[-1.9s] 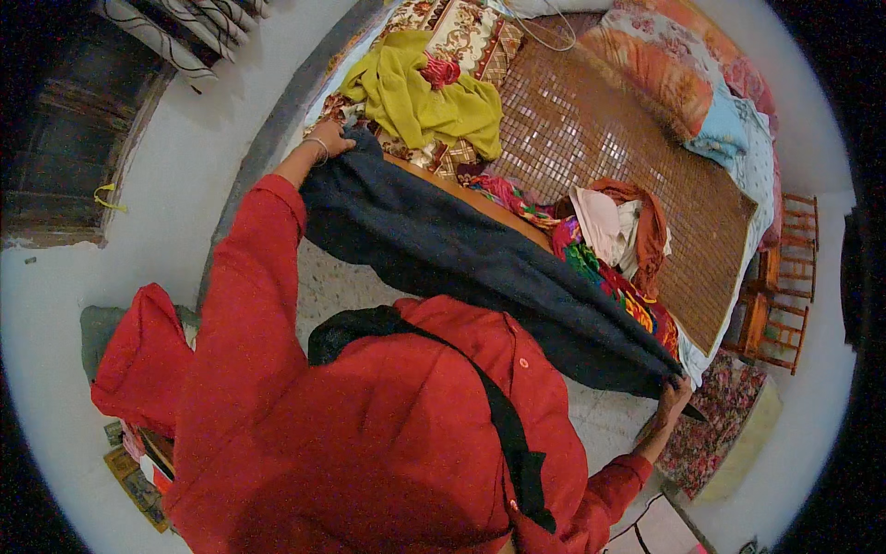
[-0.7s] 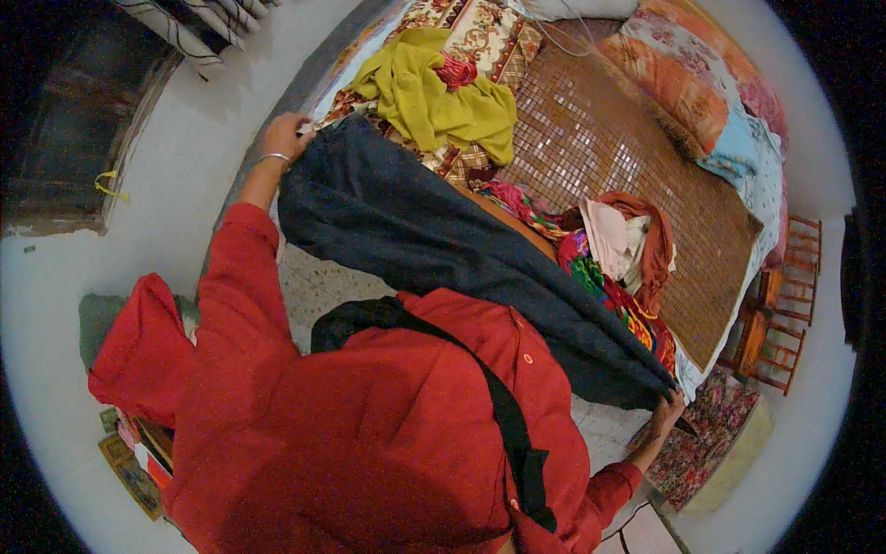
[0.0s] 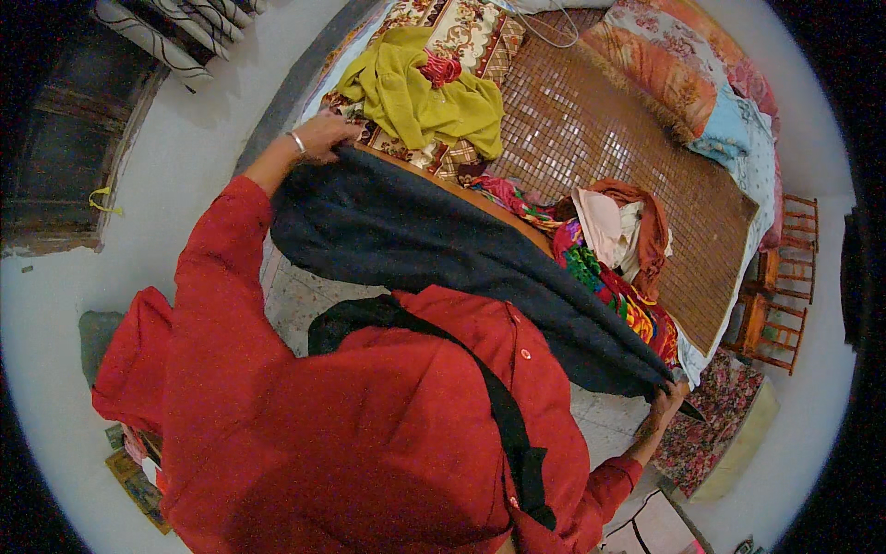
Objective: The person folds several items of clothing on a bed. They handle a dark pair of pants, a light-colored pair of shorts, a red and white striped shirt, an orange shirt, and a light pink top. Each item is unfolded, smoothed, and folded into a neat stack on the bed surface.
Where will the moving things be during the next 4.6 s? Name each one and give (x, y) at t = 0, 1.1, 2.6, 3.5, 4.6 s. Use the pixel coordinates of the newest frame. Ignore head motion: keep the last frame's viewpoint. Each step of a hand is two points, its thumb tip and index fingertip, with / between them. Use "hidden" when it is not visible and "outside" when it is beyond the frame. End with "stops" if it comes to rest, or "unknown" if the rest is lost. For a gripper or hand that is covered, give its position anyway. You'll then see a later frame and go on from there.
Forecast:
dark pants: (468, 252) (460, 266) (496, 284) (469, 271) (497, 283)
left hand: (333, 156)/(349, 142) (326, 184)/(334, 161) (316, 179)/(317, 162) (312, 258)/(312, 243) (336, 291)/(344, 274)
right hand: (658, 389)/(663, 382) (664, 379)/(665, 375) (659, 392)/(661, 386) (665, 387)/(664, 382) (677, 372)/(678, 364)

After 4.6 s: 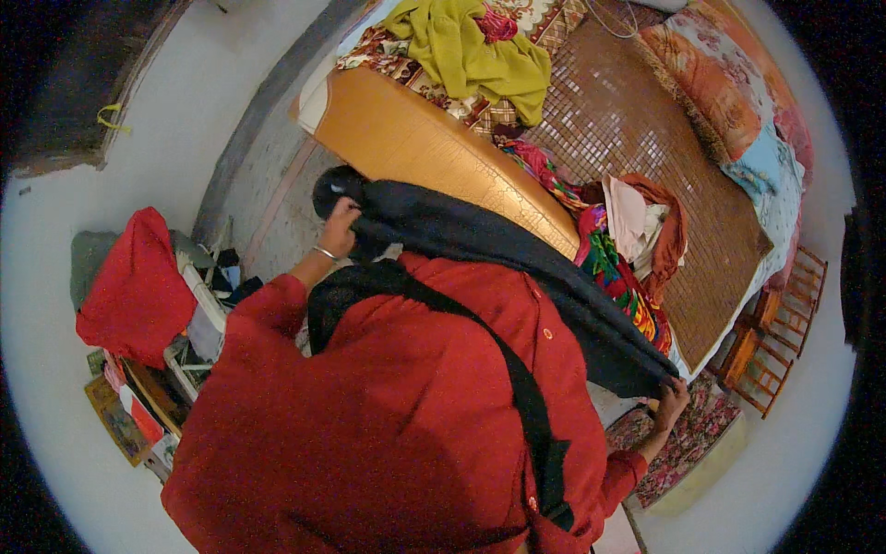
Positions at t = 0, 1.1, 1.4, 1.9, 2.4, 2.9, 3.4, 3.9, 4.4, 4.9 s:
dark pants: (515, 252) (518, 242) (518, 258) (583, 270) (586, 265) (586, 199) (591, 231) (517, 257) stops
left hand: (347, 229)/(358, 213) (316, 94)/(326, 87) (320, 94)/(323, 83) (273, 16)/(273, 7) outside outside outside (343, 25)/(330, 23) (389, 41)/(383, 37) (375, 44)/(375, 38)
right hand: (667, 386)/(669, 379) (699, 428)/(703, 422) (681, 435)/(684, 428) (715, 445)/(715, 439) (728, 433)/(741, 423) (738, 402)/(742, 394) (722, 429)/(727, 424) (691, 381)/(696, 379) (670, 352)/(675, 353) (669, 338)/(671, 341)

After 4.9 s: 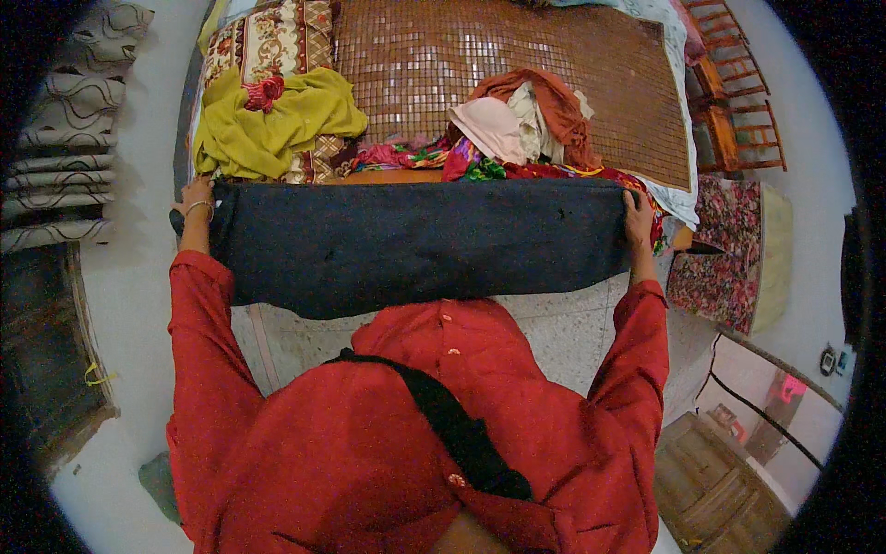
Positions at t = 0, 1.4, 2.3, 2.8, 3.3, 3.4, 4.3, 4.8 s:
dark pants: (422, 242) (405, 255) (272, 247) (297, 240) (295, 237) (295, 236) (302, 237) (407, 238)
left hand: (210, 183)/(208, 179) (444, 227)/(444, 202) (211, 281)/(225, 259) (230, 268)/(241, 271) (233, 268)/(240, 264) (235, 269)/(241, 264) (227, 267)/(233, 262) (346, 290)/(353, 278)
right hand: (625, 190)/(632, 190) (685, 239)/(696, 204) (298, 216)/(300, 207) (397, 232)/(410, 222) (364, 199)/(365, 170) (360, 202)/(354, 182) (390, 210)/(394, 192) (551, 217)/(565, 208)

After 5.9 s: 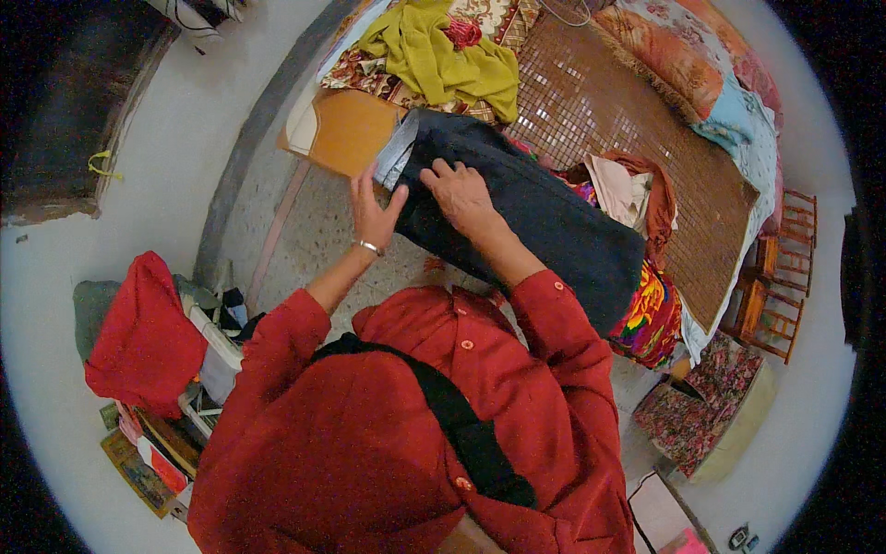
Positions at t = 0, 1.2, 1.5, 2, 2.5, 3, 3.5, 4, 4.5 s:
dark pants: (519, 215) (518, 215) (534, 226) (559, 242) (568, 246) (561, 251) (559, 253) (602, 275) (600, 277)
left hand: (405, 190)/(375, 164) (415, 169)/(411, 175) (446, 192)/(449, 174) (513, 222)/(526, 205) (532, 234)/(548, 201) (501, 264)/(517, 225) (500, 224)/(489, 189) (595, 318)/(627, 296) (607, 311)/(627, 295)
right hand: (438, 190)/(430, 178) (459, 180)/(478, 151) (501, 181)/(491, 164) (541, 215)/(516, 193) (602, 262)/(593, 239) (505, 219)/(533, 189) (518, 216)/(555, 193) (603, 289)/(597, 262) (614, 308)/(603, 286)

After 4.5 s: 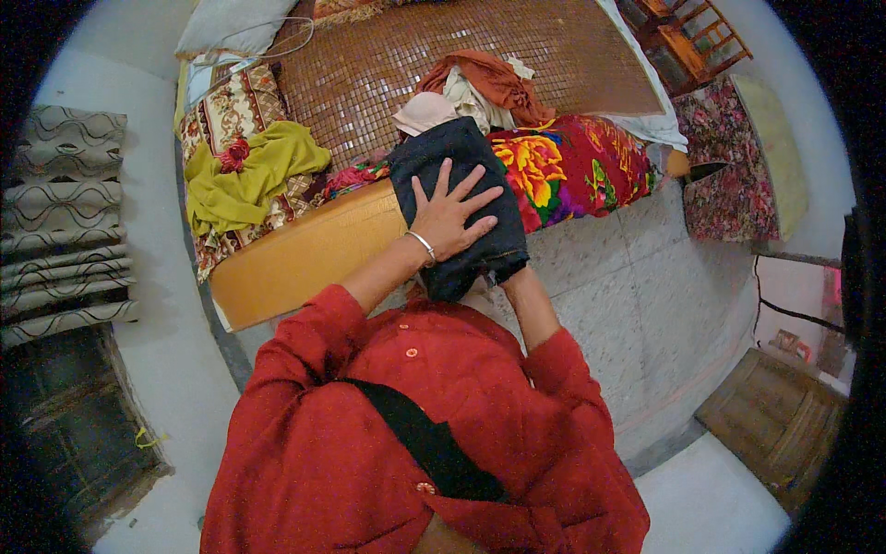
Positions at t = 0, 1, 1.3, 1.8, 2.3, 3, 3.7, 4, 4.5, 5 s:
dark pants: (460, 205) (450, 210) (414, 216) (371, 246) (339, 245) (328, 250) (305, 262) (296, 265) (297, 269) (303, 271)
left hand: (492, 225)/(497, 192) (416, 223)/(430, 227) (365, 238)/(390, 233) (316, 302)/(316, 267) (280, 272)/(267, 262) (301, 290)/(275, 280) (272, 295)/(265, 287) (256, 292)/(255, 281) (251, 265)/(234, 252) (250, 262)/(240, 256)
right hand: (504, 211)/(480, 203) (481, 210)/(476, 199) (445, 215)/(444, 197) (400, 263)/(399, 251) (356, 272)/(356, 265) (323, 316)/(326, 317) (340, 250)/(358, 212) (327, 259)/(343, 233) (331, 260)/(346, 235) (332, 267)/(350, 241)

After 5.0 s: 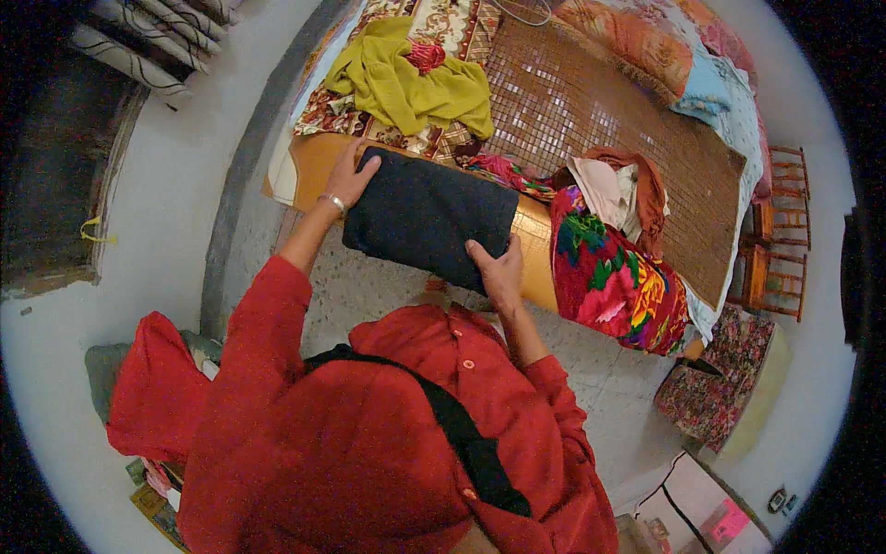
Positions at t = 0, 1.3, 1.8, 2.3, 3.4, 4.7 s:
dark pants: (429, 217) (442, 226) (443, 228) (443, 224) (445, 157) outside
left hand: (379, 162)/(366, 145) (355, 224)/(356, 202) (373, 225)/(374, 225) (364, 221)/(387, 224) (367, 149)/(387, 142) outside
right hand: (470, 244)/(496, 233) (484, 252)/(488, 244) (486, 252)/(495, 242) (493, 243)/(500, 230) (494, 195)/(514, 173) (455, 152)/(463, 155)

